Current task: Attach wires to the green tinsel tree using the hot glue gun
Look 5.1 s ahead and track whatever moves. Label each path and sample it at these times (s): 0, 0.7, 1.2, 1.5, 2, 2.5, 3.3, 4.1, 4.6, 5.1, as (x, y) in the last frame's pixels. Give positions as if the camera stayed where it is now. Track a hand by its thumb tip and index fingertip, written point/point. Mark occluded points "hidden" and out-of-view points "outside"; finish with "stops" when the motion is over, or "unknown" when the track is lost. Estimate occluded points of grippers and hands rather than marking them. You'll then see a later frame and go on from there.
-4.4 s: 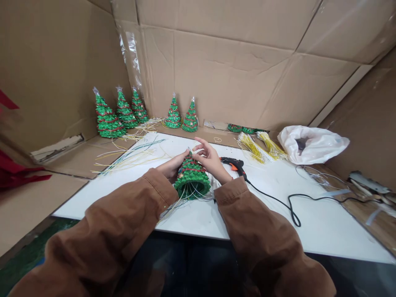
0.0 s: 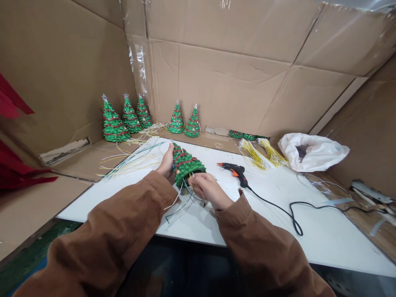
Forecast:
green tinsel tree with wires: (186, 165) (185, 168) (183, 165) (184, 165) (182, 163) (182, 163) (181, 163) (188, 171) (189, 172) (192, 173)
black and orange hot glue gun: (235, 171) (235, 171) (235, 171) (235, 171) (235, 171) (235, 171) (235, 171) (234, 168) (225, 156) (223, 155)
left hand: (173, 143)/(181, 152) (176, 139)/(185, 151) (171, 141)/(182, 151) (172, 140)/(182, 151) (168, 138)/(178, 150) (168, 137)/(177, 148) (171, 137)/(179, 150) (182, 143)/(186, 157) (185, 143)/(192, 154) (194, 154)/(197, 154)
right hand: (190, 180)/(192, 186) (208, 186)/(204, 193) (192, 194)/(188, 190) (186, 192)/(188, 196) (191, 177)/(193, 181) (192, 176)/(194, 182) (188, 208)/(188, 216) (230, 170)/(237, 172) (218, 163)/(225, 161) (213, 163)/(220, 166)

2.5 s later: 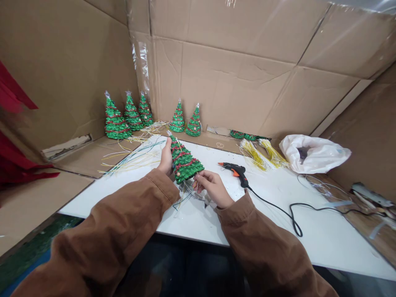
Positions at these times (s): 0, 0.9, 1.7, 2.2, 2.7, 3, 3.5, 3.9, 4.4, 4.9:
green tinsel tree with wires: (183, 162) (183, 162) (190, 170) (191, 171) (193, 172) stops
black and orange hot glue gun: (236, 171) (236, 171) (235, 168) (228, 155) (225, 154) (224, 155) (228, 155) stops
left hand: (170, 136)/(179, 147) (173, 136)/(181, 149) (185, 142)/(188, 156) (187, 142)/(194, 153) (196, 153)/(199, 153) (200, 155)/(198, 154) (193, 148)/(197, 155) (196, 149)/(197, 155) (196, 147)/(189, 146) (197, 151)/(194, 153)
right hand: (194, 175)/(196, 181) (189, 207)/(189, 214) (231, 170)/(238, 172) (220, 162)/(227, 161) (215, 162)/(221, 166) (215, 163)/(222, 166) (222, 165)/(226, 165) stops

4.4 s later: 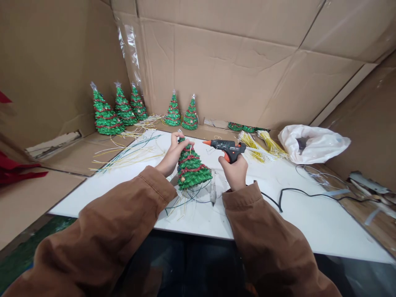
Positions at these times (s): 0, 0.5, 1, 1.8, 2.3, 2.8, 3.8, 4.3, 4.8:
black and orange hot glue gun: (227, 148) (226, 148) (225, 148) (222, 149) (223, 150) (235, 151) stops
left hand: (191, 141)/(185, 140) (193, 145)/(190, 147) (193, 146)/(189, 148) (194, 148)/(190, 148) (194, 148)/(191, 149) (181, 134)/(196, 140) (190, 142)/(185, 148) (192, 147)/(191, 148) (196, 157)/(195, 154)
right hand: (221, 157)/(226, 158) (220, 158)/(225, 159) (219, 158)/(224, 158) (220, 159)/(223, 157) (221, 159)/(223, 157) (231, 159)/(236, 158) (229, 160)/(233, 161) stops

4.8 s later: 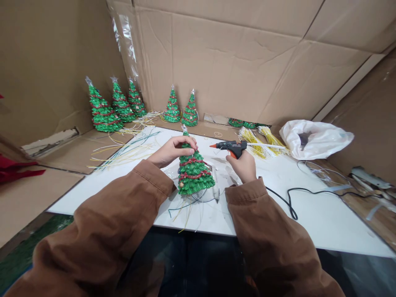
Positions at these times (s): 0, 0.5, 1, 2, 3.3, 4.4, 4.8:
black and orange hot glue gun: (232, 148) (232, 147) (232, 147) (225, 146) stops

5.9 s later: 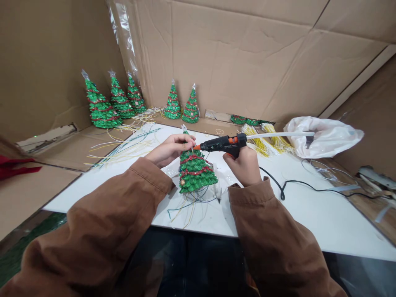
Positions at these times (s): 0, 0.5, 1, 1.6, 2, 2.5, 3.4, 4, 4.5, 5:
green tinsel tree with wires: (195, 167) (194, 168) (194, 166) (193, 166) (193, 167) (192, 166) (193, 174) stops
black and orange hot glue gun: (226, 144) (227, 145) (226, 152) (224, 160) stops
left hand: (195, 146)/(192, 146) (195, 145)/(193, 146) (193, 144)/(190, 144) (189, 145)/(188, 144) (189, 146)/(189, 145) (188, 143)/(190, 144) (194, 155)/(194, 145) (194, 157)/(194, 146) stops

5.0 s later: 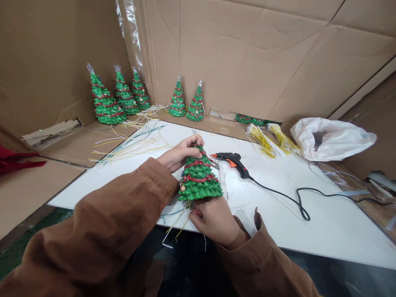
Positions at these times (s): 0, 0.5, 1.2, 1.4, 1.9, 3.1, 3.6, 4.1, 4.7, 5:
green tinsel tree with wires: (200, 175) (199, 177) (196, 171) (194, 170) (194, 172) (195, 171) (195, 170) stops
long silver metal tool: (225, 183) (225, 183) (221, 182) (248, 154) (241, 148) (235, 155) (232, 155) (226, 144) stops
left hand: (202, 158)/(198, 146) (200, 152)/(198, 145) (196, 147)/(199, 145) (196, 143)/(198, 146) (199, 144)/(201, 147) (205, 139)/(208, 141) (204, 138)/(207, 138) (205, 138)/(202, 128) (203, 135)/(205, 138) (190, 124)/(203, 137)
right hand: (196, 209)/(195, 212) (193, 210)/(196, 215) (221, 184)/(227, 193) (234, 162)/(230, 165) (213, 157)/(206, 158) (216, 159)/(207, 163) (211, 158)/(205, 163) (202, 152)/(202, 159) stops

